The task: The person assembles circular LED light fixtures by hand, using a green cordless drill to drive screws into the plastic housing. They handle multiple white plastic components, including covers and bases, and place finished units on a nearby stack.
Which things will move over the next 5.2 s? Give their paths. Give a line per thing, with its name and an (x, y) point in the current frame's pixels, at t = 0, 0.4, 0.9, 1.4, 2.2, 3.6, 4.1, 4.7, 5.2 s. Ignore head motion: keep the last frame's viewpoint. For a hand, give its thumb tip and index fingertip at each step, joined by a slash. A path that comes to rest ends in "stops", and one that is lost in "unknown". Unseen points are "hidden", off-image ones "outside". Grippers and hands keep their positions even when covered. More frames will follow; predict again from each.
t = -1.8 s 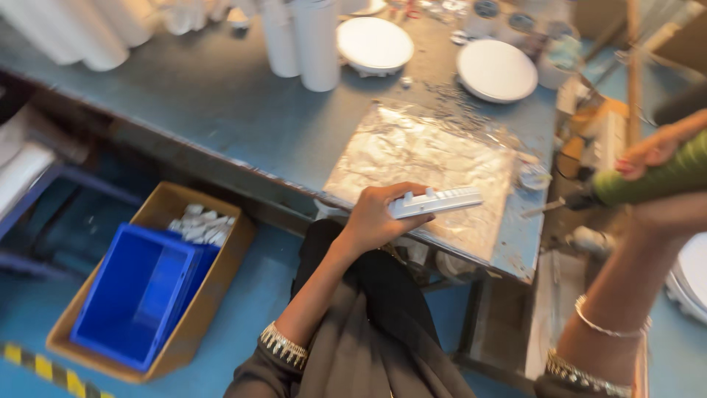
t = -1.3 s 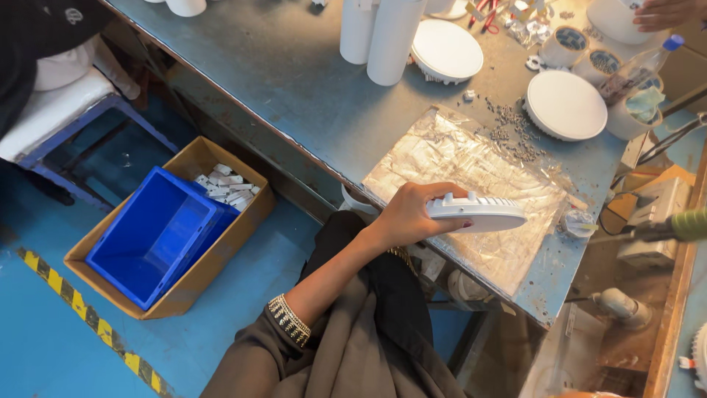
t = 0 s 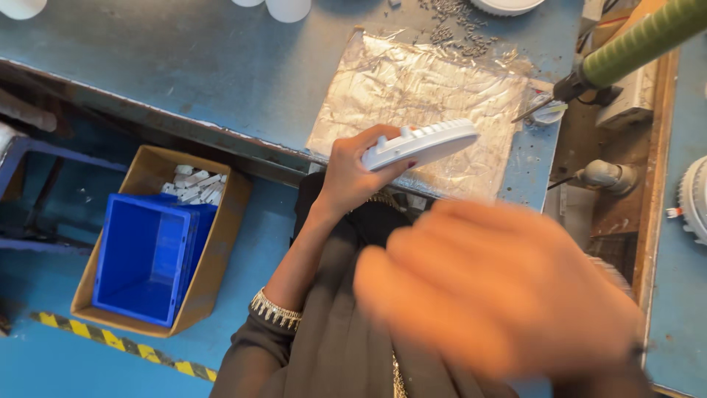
green electric screwdriver: (635, 50) (635, 50) (635, 50) (635, 50) (635, 50) (635, 50) (635, 50) outside (679, 190)
round white LED fixture with cover: (421, 145) (406, 139) (436, 153) (428, 176) (416, 171) (431, 169) (445, 163) stops
left hand: (410, 164)/(402, 141) (367, 142)/(366, 125) (412, 172)/(400, 112) (415, 185)/(435, 145) (416, 190)/(428, 159) (435, 182)/(443, 155) (439, 183)/(442, 151) stops
right hand: (428, 293)/(426, 268) (454, 161)/(465, 134) (462, 173)/(473, 138) (437, 192)/(439, 156) (381, 66)/(381, 61) (452, 179)/(451, 175) (497, 140)/(503, 117) outside outside

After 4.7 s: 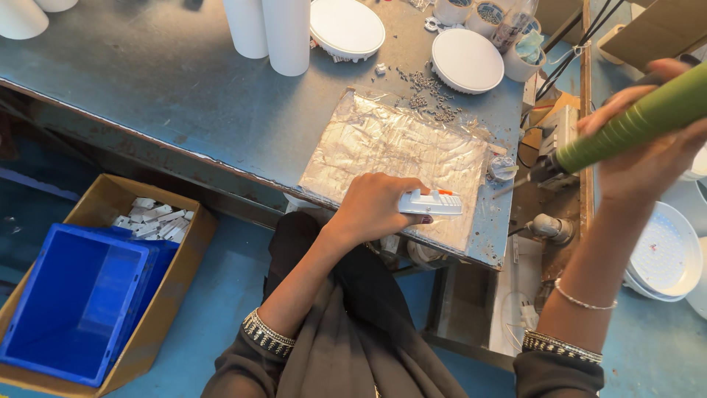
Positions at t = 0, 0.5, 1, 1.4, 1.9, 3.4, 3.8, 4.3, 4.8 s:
green electric screwdriver: (630, 127) (613, 228) (592, 216) (580, 215) (585, 219) (698, 24) stops
round white LED fixture with cover: (429, 203) (428, 205) (430, 203) (431, 205) (431, 208) (474, 56) (472, 49) stops
round white ribbed LED housing: (663, 250) (663, 250) (663, 250) (663, 250) (663, 250) (663, 250) (663, 250) (663, 250) outside
left hand: (426, 221)/(425, 193) (427, 223)/(425, 195) (429, 224)/(427, 194) (432, 225)/(428, 195) (433, 227)/(429, 197) (482, 77)/(509, 63) (486, 96)/(507, 53) (393, 119)/(391, 74) (291, 137)/(285, 103)
right hand: outside/(646, 99) outside/(657, 236) outside/(638, 235) (683, 247)/(631, 228) (697, 272)/(634, 196) (445, 201)/(439, 205) (447, 201)/(441, 205) (634, 272)/(654, 277) outside

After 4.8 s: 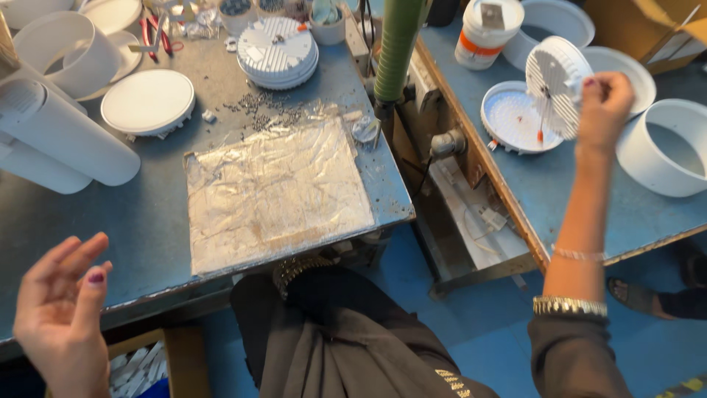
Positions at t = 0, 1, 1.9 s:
green electric screwdriver: (398, 46) (398, 46) (326, 98)
round white ribbed LED housing: (557, 86) (300, 212) (297, 206)
left hand: (106, 268)/(78, 243) (339, 245)/(345, 229) (323, 252)/(269, 200)
right hand: (586, 85)/(586, 85) (247, 195)/(254, 189) (415, 44)/(370, 66)

